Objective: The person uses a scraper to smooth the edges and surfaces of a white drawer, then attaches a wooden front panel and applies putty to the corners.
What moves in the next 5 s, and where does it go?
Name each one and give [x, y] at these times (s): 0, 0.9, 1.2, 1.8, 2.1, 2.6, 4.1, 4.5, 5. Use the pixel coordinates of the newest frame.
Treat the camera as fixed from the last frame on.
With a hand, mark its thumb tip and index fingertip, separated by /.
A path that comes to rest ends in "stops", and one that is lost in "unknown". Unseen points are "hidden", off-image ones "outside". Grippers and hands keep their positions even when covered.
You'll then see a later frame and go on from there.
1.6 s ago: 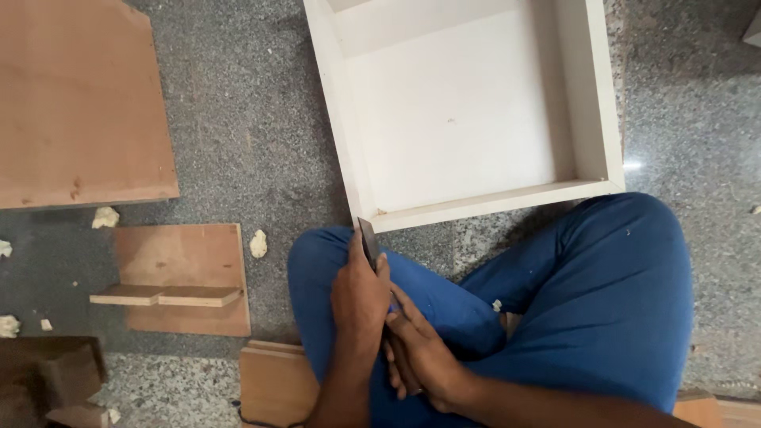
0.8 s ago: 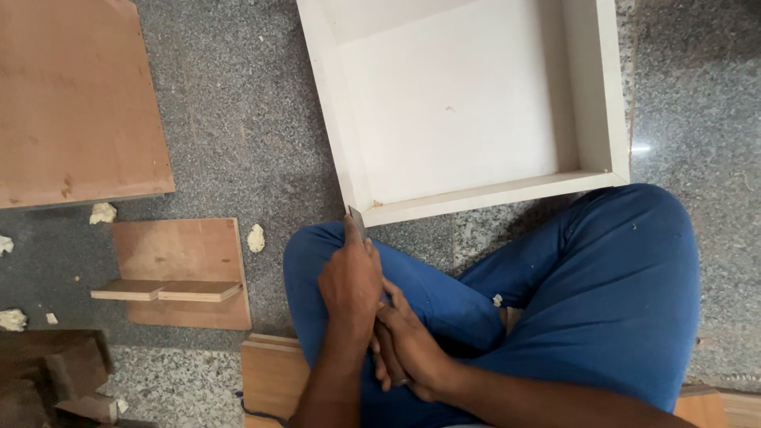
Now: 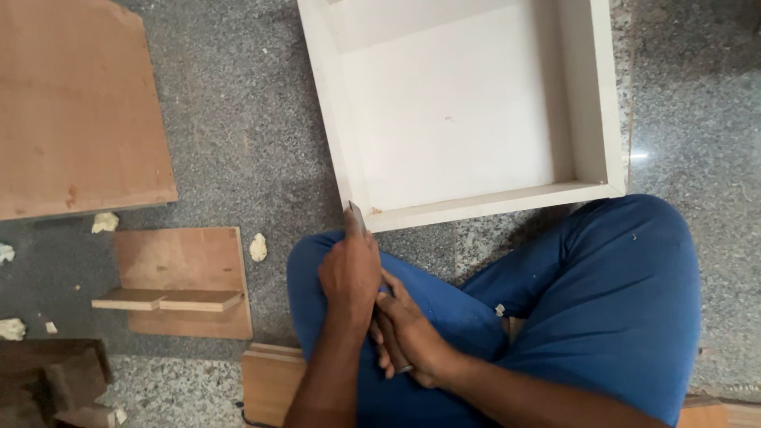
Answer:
chisel with blue collar and wooden handle: [378, 285] [386, 275] [384, 258] [375, 245] [371, 224] [364, 186] [361, 156] [359, 123] [344, 50]
white drawer with wood-grain front: [461, 105] [462, 94] [466, 90] [460, 86] [461, 83] [459, 79] [460, 66] [457, 71] [456, 64]
left hand: [370, 234]/[346, 211] [338, 167]/[360, 173] [339, 163]/[354, 173] [336, 165]/[356, 172] [334, 162]/[352, 167] [337, 157]/[351, 168] [334, 137]/[353, 147] stops
right hand: [383, 296]/[374, 274] [394, 287]/[389, 259] [390, 275]/[387, 248] [382, 263]/[378, 235] [376, 240]/[373, 212] [367, 196]/[364, 173] [365, 171]/[366, 150] [362, 134]/[364, 116] [347, 64]/[349, 47]

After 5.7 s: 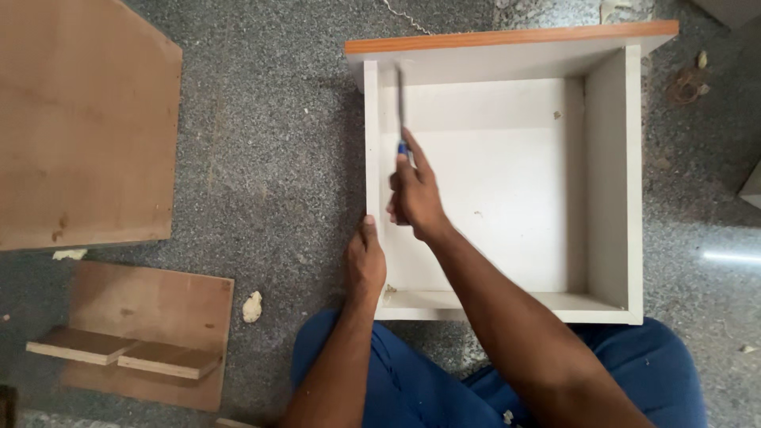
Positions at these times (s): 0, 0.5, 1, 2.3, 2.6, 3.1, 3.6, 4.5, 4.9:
chisel with blue collar and wooden handle: [402, 143] [529, 334] [558, 338] [641, 380] [623, 373] [618, 369] [440, 287] [285, 67] [308, 66]
white drawer with wood-grain front: [497, 181] [496, 196] [483, 189] [473, 198] [472, 205] [486, 203] [492, 212] [495, 182] [488, 177]
left hand: [368, 219]/[370, 219] [370, 174]/[356, 143] [365, 301]/[352, 279] [581, 308]/[591, 295] [574, 319]/[571, 303] [399, 320]/[392, 299] [443, 288]/[446, 282] [299, 71]/[286, 68] [316, 64]/[304, 67]
right hand: [399, 157]/[403, 131] [530, 359]/[528, 313] [561, 372]/[562, 322] [624, 418]/[649, 368] [608, 409]/[631, 362] [602, 404]/[613, 362] [493, 366]/[484, 330] [397, 304]/[407, 290] [380, 297]/[391, 274]

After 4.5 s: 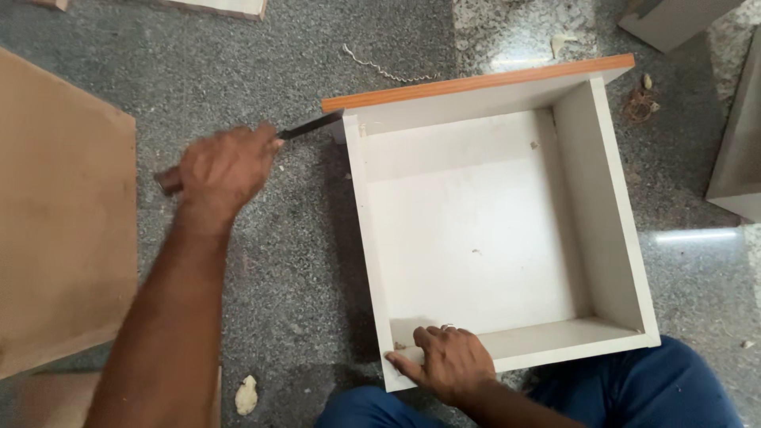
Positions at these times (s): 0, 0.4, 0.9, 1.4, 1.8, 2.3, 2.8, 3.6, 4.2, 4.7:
chisel with blue collar and wooden handle: [262, 143] [286, 139] [331, 132] [438, 113] [479, 100] [508, 97] [516, 90] [410, 244] [322, 368] hidden
white drawer with wood-grain front: [487, 226] [483, 225] [467, 235] [463, 232] [463, 230] [470, 226] [474, 223] [476, 224] [437, 247] [449, 233]
left hand: [278, 145]/[262, 142] [295, 137]/[281, 139] [347, 130]/[326, 131] [453, 115]/[435, 108] [496, 102]/[476, 95] [521, 98]/[499, 94] [536, 91]/[515, 84] [431, 245]/[413, 256] [338, 373]/[336, 364] [315, 352]/[312, 353]
right hand: [408, 363]/[415, 344] [392, 362]/[398, 334] [575, 177]/[609, 168] [578, 170]/[600, 162] [574, 170]/[594, 164] [577, 169]/[592, 164] [574, 169]/[588, 162] [570, 171]/[578, 157] [584, 330]/[590, 308] [425, 107]/[424, 129]

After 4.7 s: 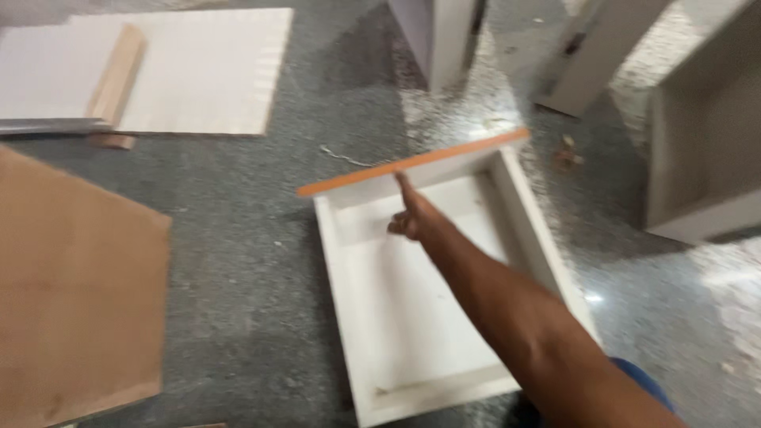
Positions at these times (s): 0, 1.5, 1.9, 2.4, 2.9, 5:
chisel with blue collar and wooden handle: hidden hidden outside outside outside [496, 363]
white drawer with wood-grain front: [440, 273] [506, 274] outside outside outside hidden
white drawer with wood-grain front: [77, 285] [77, 285] [77, 285] hidden hidden [29, 259]
left hand: [330, 383]/[327, 388] [433, 347]/[427, 327] outside outside outside outside
right hand: [401, 174]/[408, 193] outside outside outside outside [499, 408]/[515, 409]

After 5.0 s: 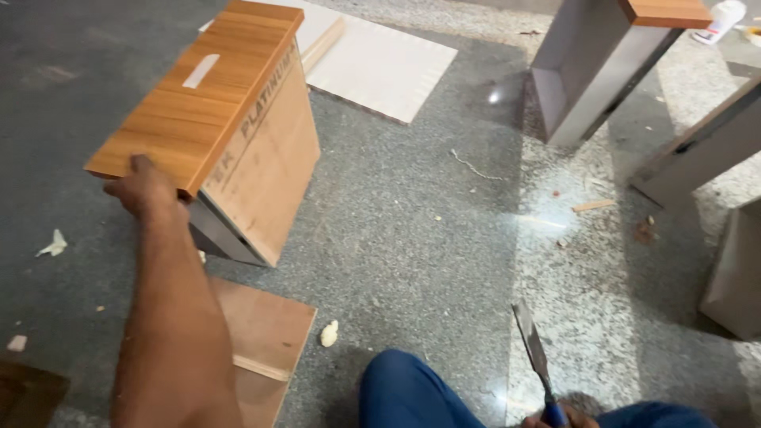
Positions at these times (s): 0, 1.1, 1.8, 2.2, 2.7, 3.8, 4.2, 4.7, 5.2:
chisel with blue collar and wooden handle: [542, 374] [754, 288] outside outside outside [649, 243] [655, 237] [697, 294] [700, 407]
white drawer with wood-grain front: [226, 137] [579, 271] [565, 246] [582, 247] [582, 238] [546, 238] [550, 239] [541, 253] [541, 253]
crumpled scrap of white tape: hidden [422, 317] [422, 317] [422, 317] [422, 317] [422, 317] [422, 317] [440, 313] [379, 345]
left hand: [140, 160]/[124, 179] [652, 293]/[596, 279] [557, 339]/[531, 304] [620, 343]/[601, 322] [608, 376]/[583, 327] [590, 364]/[570, 343] [603, 363]/[581, 346] [503, 309]/[473, 303] [399, 335]/[373, 345]
right hand: [532, 411]/[546, 420] [667, 288]/[651, 249] [702, 269]/[692, 254] [750, 234]/[745, 233] [730, 214]/[732, 211] [631, 232]/[632, 240] [627, 228]/[622, 240] [674, 299]/[674, 310] [684, 424]/outside

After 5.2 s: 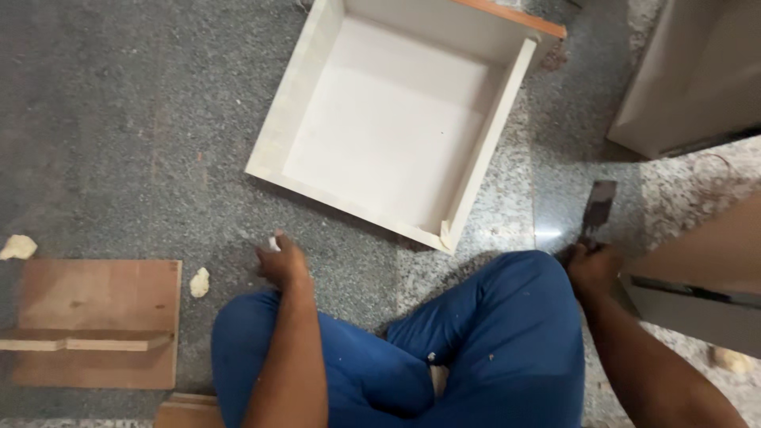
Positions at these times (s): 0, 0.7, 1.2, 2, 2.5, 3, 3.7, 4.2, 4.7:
white drawer with wood-grain front: [395, 113] [389, 104] [395, 125] [398, 128] [423, 120] [414, 162] [383, 156] [381, 162] [380, 162]
left hand: [285, 232]/[264, 246] [274, 169]/[247, 151] [319, 204]/[303, 199] [476, 162]/[471, 161] [469, 109]/[475, 121] [411, 221]/[405, 214] [414, 226]/[397, 235] [413, 229]/[401, 236] [415, 233]/[404, 239]
right hand: [578, 247]/[592, 250] [457, 204]/[471, 169] [479, 196]/[490, 178] [473, 190]/[490, 176] [480, 189]/[499, 169] [477, 235]/[479, 222] [470, 252]/[478, 247] [477, 251]/[480, 247] [466, 254]/[466, 235]

